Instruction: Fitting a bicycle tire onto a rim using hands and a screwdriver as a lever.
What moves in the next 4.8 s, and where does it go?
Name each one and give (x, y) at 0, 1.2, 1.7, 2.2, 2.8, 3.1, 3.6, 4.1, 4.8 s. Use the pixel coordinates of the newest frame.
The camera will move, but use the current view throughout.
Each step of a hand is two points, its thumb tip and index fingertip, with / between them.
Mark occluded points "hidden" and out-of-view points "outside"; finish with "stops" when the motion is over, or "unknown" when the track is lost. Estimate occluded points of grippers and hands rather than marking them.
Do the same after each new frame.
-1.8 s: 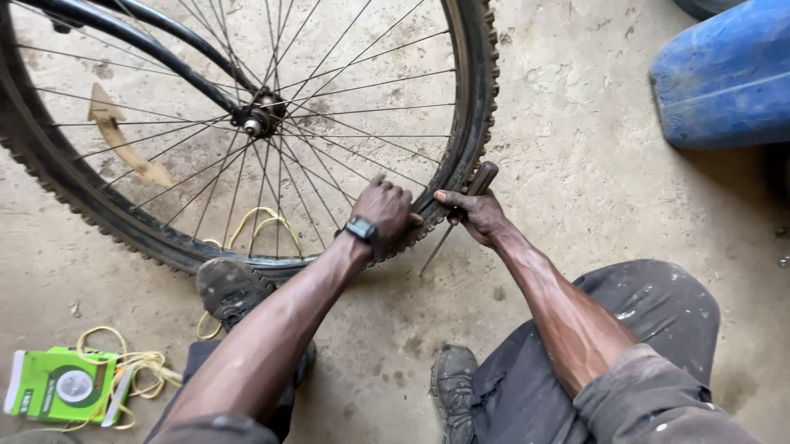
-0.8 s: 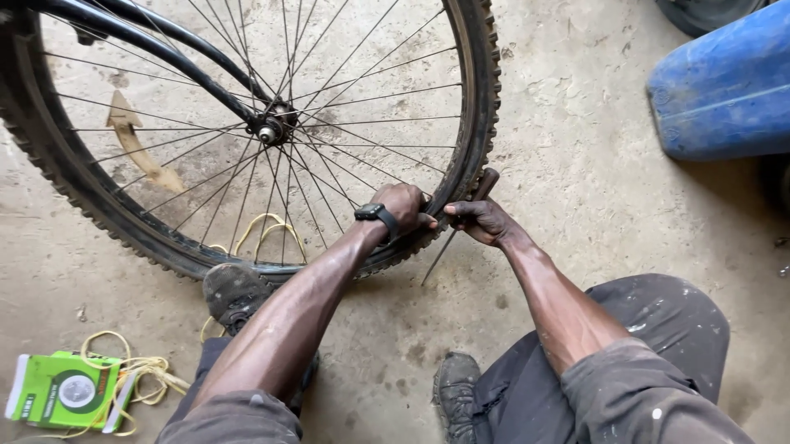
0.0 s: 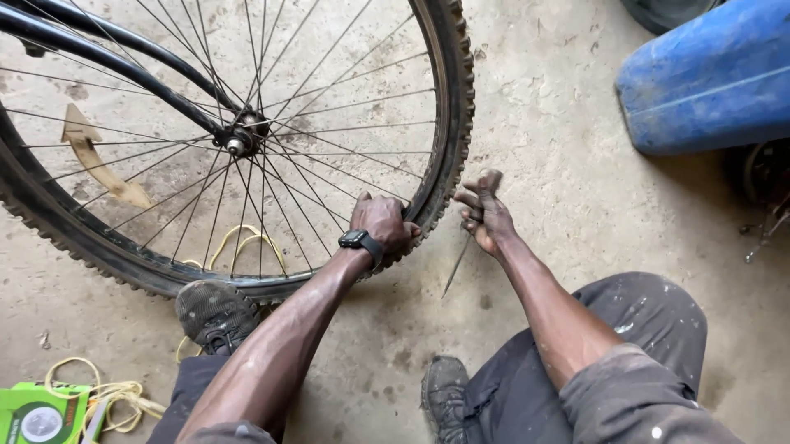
screwdriver with brown handle: (474, 224) (461, 234) (461, 234) (461, 234) (461, 234) (461, 234) (461, 234) (461, 234) (486, 192)
spoked bicycle wheel with knobby tire: (243, 136) (230, 143) (236, 132) (235, 136) (227, 128) (234, 134) (227, 137) (235, 133) (245, 133)
left hand: (417, 233)/(401, 228) (419, 208)/(399, 204) (389, 263)/(380, 237) (378, 272)/(374, 252) (368, 259)/(369, 246) (368, 238)/(362, 234) (373, 245)/(365, 225) (385, 246)/(367, 241) (385, 247)/(370, 238)
right hand: (478, 181)/(469, 192) (396, 241)/(397, 229) (388, 238)/(396, 230) (379, 233)/(393, 227) (379, 233)/(389, 226) (379, 239)/(386, 229) (381, 241)/(385, 228) (390, 243)/(392, 230) (476, 192)/(488, 189)

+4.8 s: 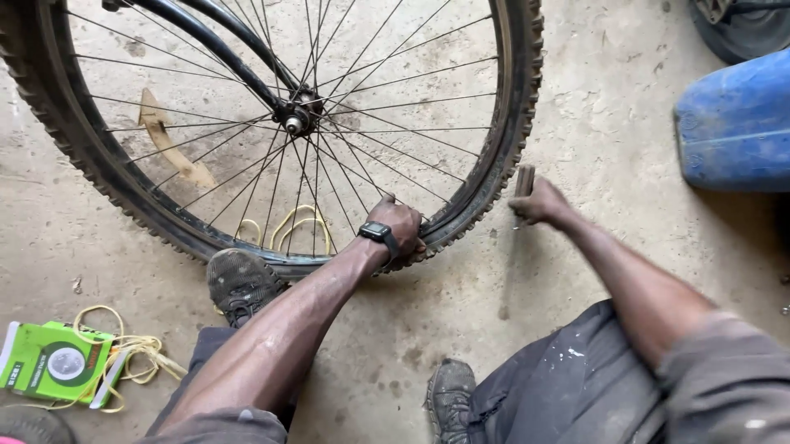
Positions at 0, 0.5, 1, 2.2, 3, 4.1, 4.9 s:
screwdriver with brown handle: (522, 200) (537, 114) (462, 130) (419, 133) (478, 301) (534, 238) (565, 174)
left hand: (417, 241)/(403, 231) (415, 239)/(400, 239) (411, 228)/(400, 242) (413, 238)/(402, 242) (415, 238)/(401, 232) (430, 231)/(405, 238) (435, 230)/(408, 237)
right hand: (512, 199)/(524, 197) (518, 110)/(532, 97) (450, 139)/(465, 98) (411, 144)/(408, 106) (471, 312)/(473, 310) (536, 244)/(511, 238) (534, 192)/(528, 196)

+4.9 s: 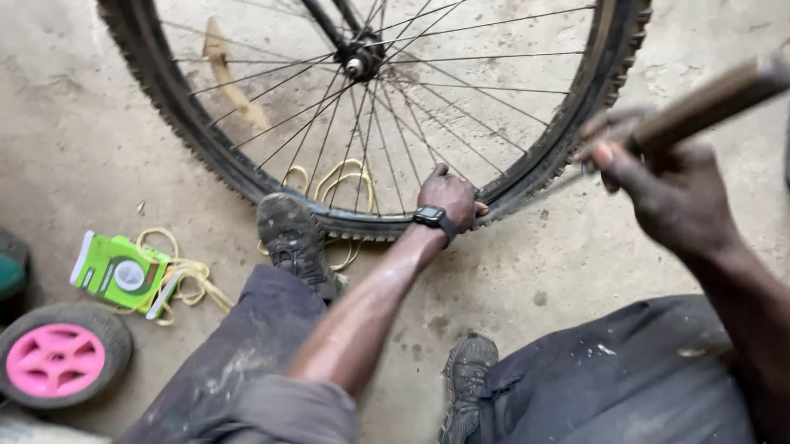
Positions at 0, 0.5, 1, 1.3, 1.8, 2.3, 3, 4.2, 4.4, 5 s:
screwdriver with brown handle: (642, 142) (393, 119) (395, 142) (395, 145) (426, 255) (439, 306) (433, 311) (495, 280) (488, 280) (505, 233)
spoked bicycle wheel with knobby tire: (360, 59) (344, 66) (330, 74) (343, 65) (332, 72) (332, 72) (340, 78) (366, 60) (370, 58) (364, 52)
left hand: (487, 207)/(459, 212) (439, 180)/(444, 177) (455, 193)/(460, 204) (452, 184)/(453, 183) (417, 226)/(418, 229) (362, 271)/(358, 270) (420, 241)/(415, 232) (414, 240)/(404, 223) stops
right hand: (602, 158)/(594, 163) (374, 125)/(380, 121) (380, 149)/(389, 154) (389, 163)/(397, 164) (417, 256)/(410, 254) (446, 323)/(436, 316) (438, 338)/(430, 325) (507, 291)/(500, 288) (495, 303)/(495, 298) (531, 242)/(520, 232)

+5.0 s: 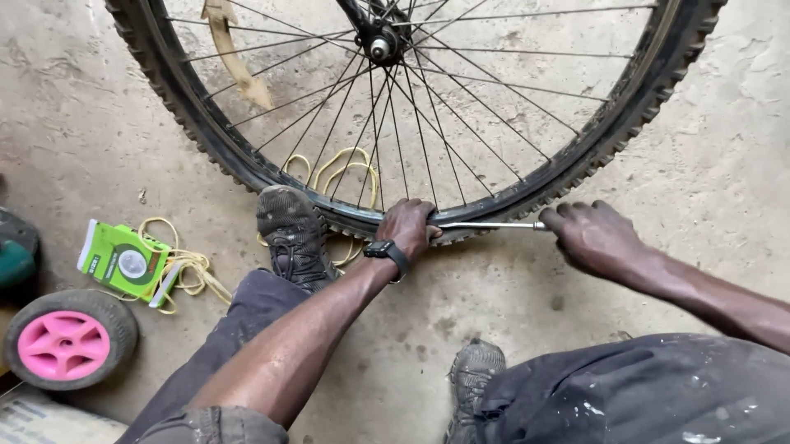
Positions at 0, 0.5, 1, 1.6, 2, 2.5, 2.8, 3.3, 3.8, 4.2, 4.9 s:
screwdriver with brown handle: (537, 226) (579, 228) (454, 169) (454, 189) (446, 229) (421, 279) (423, 273) (422, 269) (432, 263) (421, 289) (477, 276)
spoked bicycle wheel with knobby tire: (383, 43) (386, 40) (401, 45) (408, 45) (403, 38) (400, 30) (400, 30) (400, 30) (404, 19) (413, 22) (428, 26)
left hand: (435, 231)/(431, 215) (441, 222)/(431, 215) (439, 223)/(436, 209) (428, 220)/(438, 222) (435, 222)/(435, 214) (462, 253)/(457, 246) (456, 284)/(452, 279) (388, 265)/(383, 271) (364, 210)/(349, 186) (371, 213)/(357, 189) (370, 220)/(371, 190)
right hand: (566, 235)/(554, 225) (576, 246)/(581, 243) (454, 170)/(442, 175) (439, 200)/(444, 196) (429, 236)/(432, 242) (414, 275)/(405, 235) (418, 285)/(418, 257) (417, 284)/(422, 280) (429, 290)/(437, 290) (413, 310)/(414, 324) (476, 282)/(474, 275)

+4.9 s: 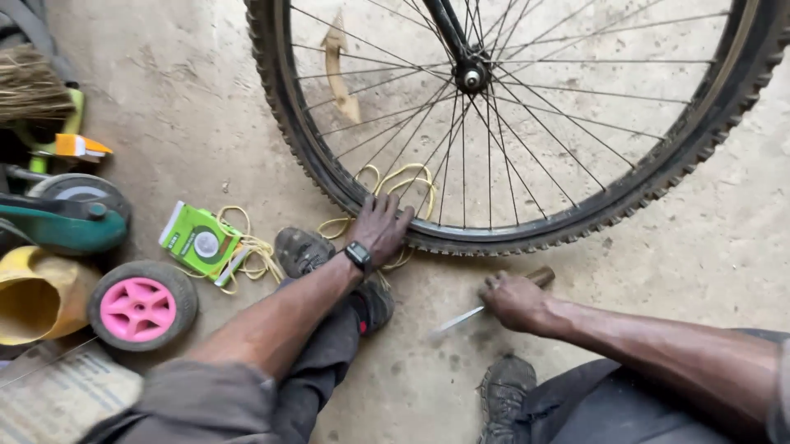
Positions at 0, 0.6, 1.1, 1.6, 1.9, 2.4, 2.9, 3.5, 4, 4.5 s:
screwdriver with brown handle: (496, 302) (473, 292) stops
spoked bicycle wheel with knobby tire: (472, 73) (464, 68) (444, 55) (418, 49) (411, 63) (442, 58) (458, 57) (451, 51) (450, 72) (435, 49)
left hand: (400, 239)/(404, 212) (325, 202)/(309, 194) (304, 180)/(307, 191) (280, 177)/(308, 184) (288, 171)/(297, 175) (278, 163)/(309, 177) (282, 148)/(289, 162) (274, 151)/(284, 148) (229, 138)/(257, 134) (284, 146)/(298, 158)
right hand: (496, 307)/(494, 300) (360, 208)/(356, 182) (333, 203)/(354, 189) (316, 206)/(331, 193) (310, 208)/(306, 191) (363, 178)/(371, 169) (369, 165)/(385, 172) (387, 176)/(403, 177) (467, 165)/(473, 168) (339, 174)/(331, 158)

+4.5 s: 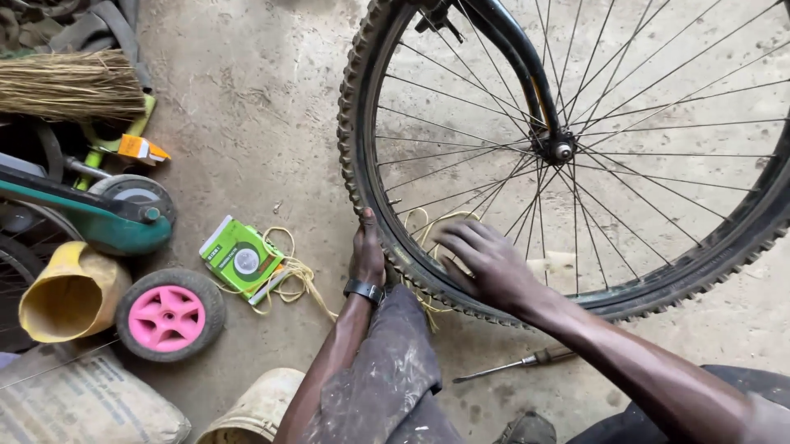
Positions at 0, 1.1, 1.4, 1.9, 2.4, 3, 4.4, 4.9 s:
spoked bicycle wheel with knobby tire: (555, 147) (565, 151) (566, 157) (576, 177) (567, 174) (567, 174) (575, 177) (573, 164)
left hand: (370, 209)/(370, 215) (370, 214)/(371, 222) (362, 208)/(378, 234) (372, 210)/(382, 228) (385, 213)/(383, 214) stops
right hand: (442, 254)/(436, 238) (412, 224)/(401, 224) (410, 222)/(402, 224) (410, 221)/(402, 217) (401, 230)/(400, 223) (399, 231)/(401, 223) (402, 229)/(410, 232) (406, 239)/(410, 238)

